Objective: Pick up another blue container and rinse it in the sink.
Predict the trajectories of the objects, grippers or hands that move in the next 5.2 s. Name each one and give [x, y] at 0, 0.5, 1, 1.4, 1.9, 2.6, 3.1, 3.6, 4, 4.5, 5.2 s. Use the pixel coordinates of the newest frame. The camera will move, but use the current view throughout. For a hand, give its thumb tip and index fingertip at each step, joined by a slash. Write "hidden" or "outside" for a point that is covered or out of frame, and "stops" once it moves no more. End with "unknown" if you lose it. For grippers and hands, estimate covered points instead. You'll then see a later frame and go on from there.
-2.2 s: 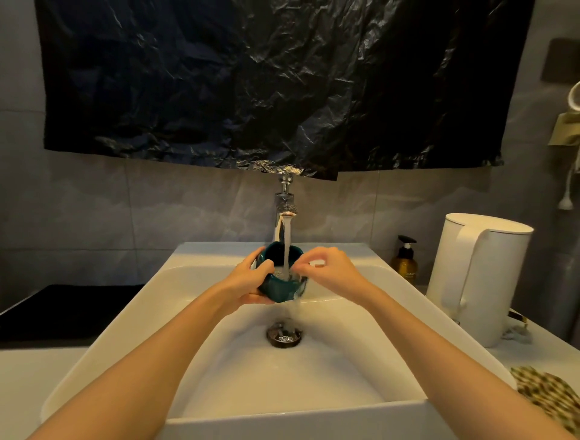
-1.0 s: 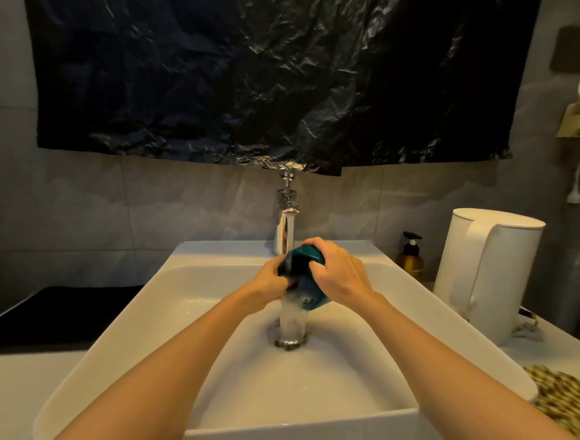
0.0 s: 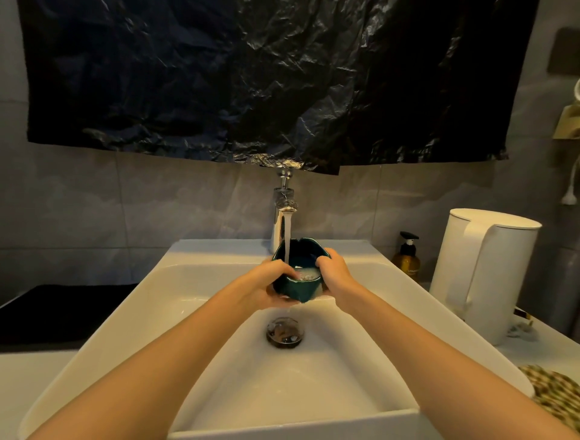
teal hexagonal ceramic container: [300, 270] [270, 270] [266, 272] [271, 274] [277, 281] [289, 265] [278, 276] [278, 277] [279, 277] [279, 272] [273, 282]
left hand: [296, 279]/[295, 266] [259, 251]/[257, 254] [254, 252]/[250, 258] [259, 253]/[255, 260] [271, 255]/[266, 263] [286, 261]/[279, 236] [272, 253]/[278, 240] [276, 253]/[281, 245] [275, 255]/[281, 256] [275, 250]/[280, 237] [273, 260]/[284, 250]
right hand: [319, 264]/[310, 253] [292, 277]/[279, 263] [280, 295]/[264, 290] [290, 262]/[284, 256] [299, 267]/[299, 278] [283, 270]/[279, 264] [283, 285]/[281, 270] [292, 276]/[287, 269] [298, 265]/[288, 252] [279, 287]/[287, 262] [280, 292]/[277, 277]

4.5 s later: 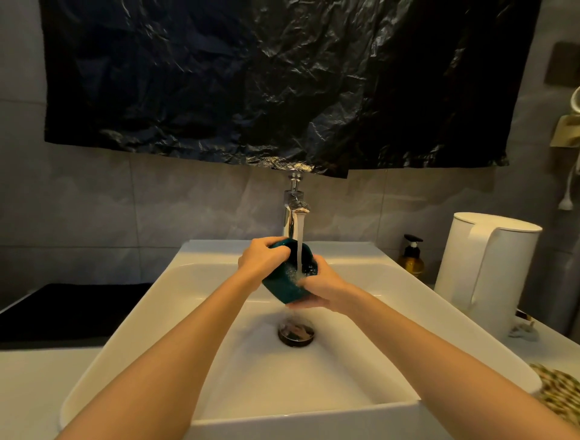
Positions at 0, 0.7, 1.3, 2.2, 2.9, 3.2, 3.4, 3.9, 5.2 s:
teal hexagonal ceramic container: [290, 271] [285, 281] [292, 274] [288, 281] [289, 280] [290, 270] [288, 276] [288, 282] [299, 294]
left hand: [288, 249]/[291, 237] [285, 259]/[295, 251] [294, 252]/[297, 241] [287, 262]/[291, 263] [293, 259]/[293, 259] [287, 257]/[289, 242] [285, 259]/[292, 247] [285, 257]/[286, 260] [292, 276]/[288, 281]
right hand: [291, 286]/[297, 262] [292, 291]/[288, 276] [301, 277]/[293, 267] [305, 276]/[297, 277] [305, 270]/[299, 272] [290, 287]/[285, 275] [288, 286]/[287, 271] [296, 281]/[292, 277] [306, 270]/[295, 263]

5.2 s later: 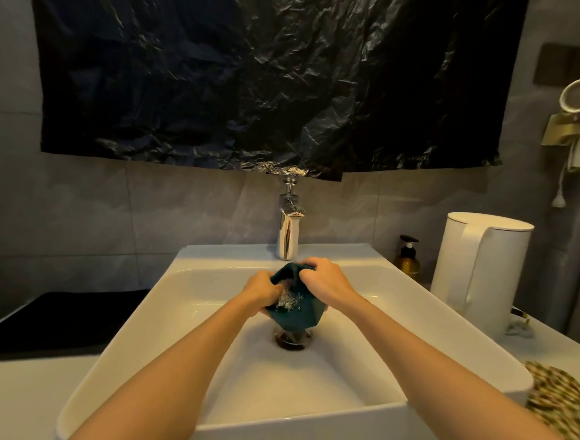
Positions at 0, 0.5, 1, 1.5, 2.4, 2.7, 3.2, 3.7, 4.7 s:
teal hexagonal ceramic container: [295, 298] [301, 296] [306, 296] [297, 272] [299, 264] [302, 266] [303, 274] [301, 276] [296, 272]
left hand: [289, 279]/[285, 284] [288, 278]/[287, 282] [287, 275]/[289, 282] [298, 271]/[290, 271] [293, 242]/[300, 248] [298, 235]/[303, 247] [300, 241]/[306, 252] [312, 250]/[311, 259] [290, 242]/[301, 251]
right hand: [302, 273]/[291, 267] [310, 273]/[302, 267] [314, 270]/[306, 265] [311, 264]/[312, 251] [289, 281]/[311, 261] [295, 242]/[303, 251] [304, 245]/[299, 255] [306, 244]/[294, 263] [296, 249]/[295, 245]

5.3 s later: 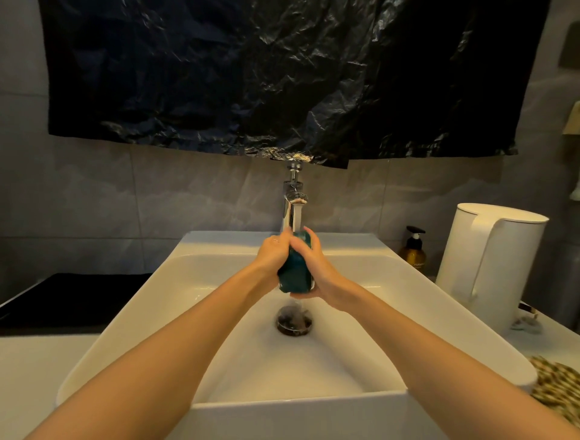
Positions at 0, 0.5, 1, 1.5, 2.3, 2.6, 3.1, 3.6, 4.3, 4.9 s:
teal hexagonal ceramic container: [295, 265] [303, 267] [307, 263] [297, 260] [303, 263] [303, 260] [306, 262] [300, 265] [301, 263] [312, 256]
left hand: [288, 226]/[296, 237] [308, 230]/[313, 243] [322, 243]/[320, 245] [292, 224]/[304, 238] [303, 231]/[311, 238] [300, 228]/[308, 235] [309, 235]/[314, 241] [300, 231]/[310, 238] [298, 231]/[306, 236] [316, 238]/[320, 239]
right hand: [291, 238]/[297, 234] [310, 231]/[291, 254] [314, 232]/[297, 251] [296, 234]/[298, 215] [306, 229]/[307, 224] [301, 233]/[302, 218] [308, 230]/[304, 232] [300, 232]/[296, 234] [298, 229]/[297, 232] [313, 229]/[298, 247]

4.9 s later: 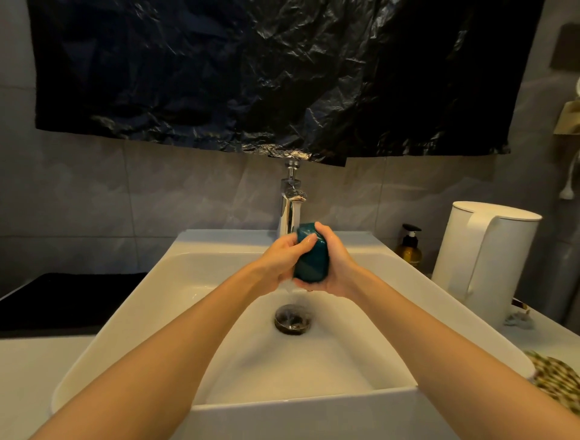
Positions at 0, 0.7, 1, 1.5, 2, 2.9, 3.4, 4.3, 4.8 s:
teal hexagonal ceramic container: [311, 254] [303, 255] [308, 252] [308, 254] [310, 252] [287, 257] [294, 263] [280, 256] [282, 259]
left hand: [315, 236]/[319, 237] [298, 221]/[302, 233] [303, 224]/[312, 228] [306, 228]/[316, 230] [304, 222]/[313, 232] [284, 220]/[294, 235] [288, 225]/[294, 239] [272, 224]/[282, 243] [284, 231]/[284, 249]
right hand: [312, 226]/[297, 246] [303, 225]/[297, 227] [307, 227]/[307, 218] [306, 225]/[306, 222] [310, 223]/[300, 230] [283, 235]/[290, 228] [299, 229]/[292, 248] [296, 237]/[278, 243] [292, 232]/[279, 245]

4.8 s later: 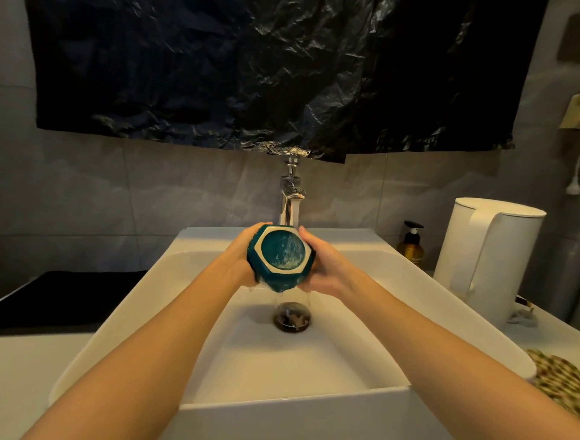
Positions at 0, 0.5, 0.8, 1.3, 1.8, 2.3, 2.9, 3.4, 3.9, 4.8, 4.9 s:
teal hexagonal ceramic container: [281, 257] [274, 247] [268, 240] [273, 243] [278, 248] [280, 252] [292, 257] [286, 250] [285, 251] stops
left hand: [283, 229]/[283, 247] [261, 216]/[271, 235] [255, 214]/[263, 228] [257, 216]/[265, 231] [262, 219]/[271, 237] [269, 218]/[278, 241] [289, 210]/[294, 236] [282, 212]/[292, 231] [282, 213]/[293, 232] [281, 218]/[287, 238] [281, 216]/[287, 237]
right hand: [291, 229]/[278, 243] [297, 233]/[281, 238] [292, 232]/[279, 234] [293, 234]/[281, 236] [282, 240]/[284, 241] [275, 249]/[283, 251] [282, 230]/[288, 245] [281, 244]/[291, 241] [298, 240]/[291, 247] [276, 238]/[269, 233] [282, 238]/[275, 235]

